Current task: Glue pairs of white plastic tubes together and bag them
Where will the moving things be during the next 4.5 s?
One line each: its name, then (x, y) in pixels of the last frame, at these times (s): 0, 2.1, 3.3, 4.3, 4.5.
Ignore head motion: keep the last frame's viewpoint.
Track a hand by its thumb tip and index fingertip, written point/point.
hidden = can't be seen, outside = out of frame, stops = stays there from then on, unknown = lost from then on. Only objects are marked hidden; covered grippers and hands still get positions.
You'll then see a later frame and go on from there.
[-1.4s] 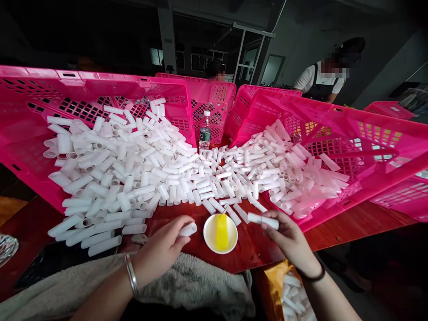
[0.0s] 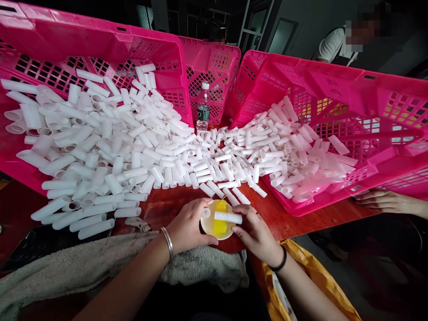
wide white plastic tube: (127, 212) (126, 214) (207, 215) (206, 215) (203, 216)
narrow white plastic tube: (241, 196) (241, 196) (229, 220) (229, 225) (238, 221)
left hand: (215, 243)/(213, 207) (127, 214)/(137, 209) (217, 248)/(212, 205) (217, 246)/(210, 210) (207, 224)/(209, 214)
right hand: (235, 223)/(230, 214) (312, 265)/(309, 256) (237, 226)/(231, 213) (240, 232)/(232, 231) (245, 228)/(243, 220)

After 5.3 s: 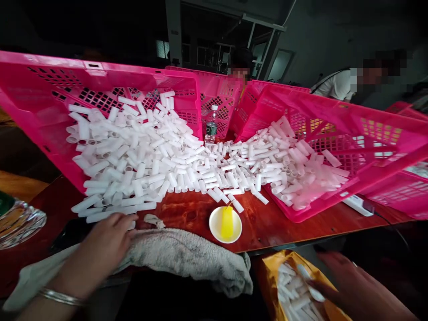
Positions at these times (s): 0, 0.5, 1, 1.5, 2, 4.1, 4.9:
small white bowl: (225, 225) (225, 225) (226, 224) (227, 225) (227, 224) (231, 214) (231, 214)
yellow sponge on a stick: (227, 223) (227, 223) (228, 222) (229, 223) (229, 223) (233, 213) (233, 213)
wide white plastic tube: (127, 226) (151, 224) (214, 218) (214, 218) (213, 218) hidden hidden
narrow white plastic tube: (260, 196) (264, 198) (233, 225) (236, 226) (236, 228) hidden hidden
left hand: (144, 230)/(150, 221) (153, 228)/(159, 217) (226, 251)/(219, 212) (224, 247)/(220, 212) (224, 247)/(221, 209) unknown
right hand: (303, 245)/(307, 250) (264, 202)/(265, 202) (244, 233)/(232, 221) (243, 233)/(237, 222) (245, 234)/(238, 228) (229, 180)/(226, 177) (241, 181)/(241, 184)

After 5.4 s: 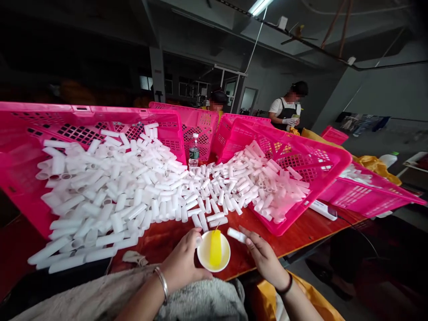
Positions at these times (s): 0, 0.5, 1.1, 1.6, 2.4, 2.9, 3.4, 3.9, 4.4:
wide white plastic tube: (198, 240) (202, 243) (202, 245) (204, 245) (200, 243) (230, 303) (281, 311) hidden hidden
narrow white plastic tube: (238, 236) (225, 252) (227, 258) (228, 259) (230, 246) (240, 294) (290, 297) hidden hidden
wide white plastic tube: (102, 254) (102, 254) (102, 254) (102, 254) (102, 254) (102, 254) (105, 254) (135, 265) (204, 246)
narrow white plastic tube: (218, 222) (218, 222) (218, 222) (218, 222) (218, 222) (218, 222) (218, 222) (228, 216) (223, 237)
left hand: (209, 278)/(204, 234) (212, 279)/(208, 235) (213, 282)/(209, 236) (213, 282)/(209, 236) (199, 247)/(205, 239) (243, 307)/outside (111, 252)/(113, 249) (140, 273)/(143, 261) (217, 284)/(209, 236)
right hand: (244, 237)/(237, 228) (231, 256)/(223, 243) (231, 263)/(227, 259) (231, 258)/(227, 249) (233, 251)/(231, 243) (234, 287)/(237, 306) unknown

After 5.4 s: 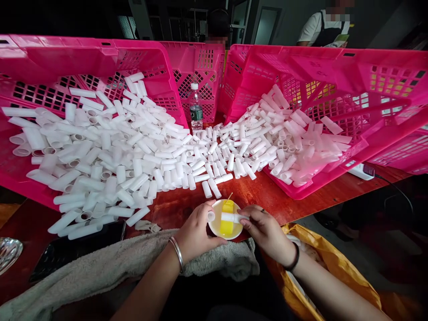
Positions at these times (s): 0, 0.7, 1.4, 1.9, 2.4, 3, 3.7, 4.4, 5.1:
wide white plastic tube: (210, 216) (210, 216) (203, 213) (251, 290) hidden hidden hidden hidden hidden
narrow white plastic tube: (233, 218) (233, 225) (241, 217) (260, 282) hidden hidden hidden hidden hidden
wide white plastic tube: (138, 216) (138, 216) (138, 216) (138, 216) (141, 215) (160, 232) (191, 225) (213, 217) (214, 219)
narrow white plastic tube: (224, 178) (224, 178) (224, 178) (224, 178) (224, 178) (249, 197) (234, 212) (233, 225) (232, 233)
left hand: (225, 243)/(218, 208) (226, 243)/(218, 206) (212, 221)/(212, 212) (266, 302)/(262, 298) (155, 226)/(156, 215) (163, 232)/(168, 214) (190, 229)/(198, 221) (225, 248)/(218, 209) (226, 246)/(217, 214)
right hand: (243, 222)/(237, 215) (241, 226)/(236, 223) (252, 224)/(249, 217) (258, 273)/(261, 289) unknown

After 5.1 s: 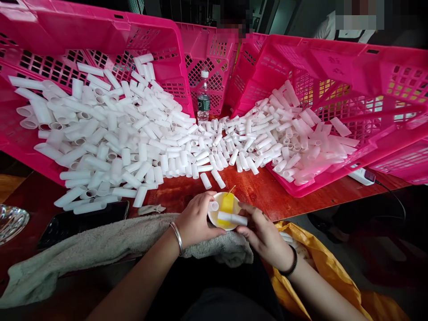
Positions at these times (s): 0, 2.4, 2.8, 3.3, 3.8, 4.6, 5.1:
wide white plastic tube: (140, 196) (156, 204) (184, 219) (189, 213) (202, 213) (211, 208) (211, 207)
narrow white plastic tube: hidden hidden hidden (264, 171) (242, 203) (234, 208) (234, 211)
left hand: (224, 233)/(218, 202) (168, 202)/(164, 184) (187, 218)/(192, 212) (183, 216)/(193, 208) (211, 232)/(205, 208) (225, 235)/(218, 201) (225, 235)/(218, 202)
right hand: (240, 226)/(234, 212) (247, 167)/(248, 162) (257, 178)/(261, 175) (263, 173)/(266, 174) (250, 208)/(245, 199) (239, 215)/(232, 205) (243, 216)/(236, 210)

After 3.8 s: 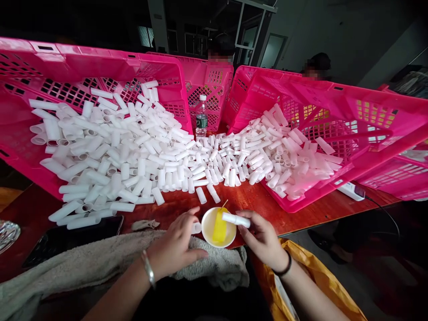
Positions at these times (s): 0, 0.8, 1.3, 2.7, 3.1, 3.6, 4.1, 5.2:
wide white plastic tube: (195, 228) (206, 223) (207, 223) (206, 224) (205, 219) (247, 296) hidden hidden
narrow white plastic tube: (236, 219) (228, 224) (228, 227) (229, 237) (234, 225) (262, 296) (314, 278) hidden
left hand: (205, 249)/(199, 224) (219, 253)/(213, 216) (219, 253)/(213, 217) (219, 252)/(212, 221) (204, 225)/(209, 217) (250, 309)/(255, 301) (216, 252)/(207, 200) (216, 250)/(211, 205)
right hand: (243, 224)/(239, 215) (234, 231)/(227, 220) (237, 233)/(230, 226) (235, 242)/(230, 234) (241, 229)/(239, 222) (258, 275)/(260, 300) (316, 266)/(317, 271) (228, 206)/(226, 213)

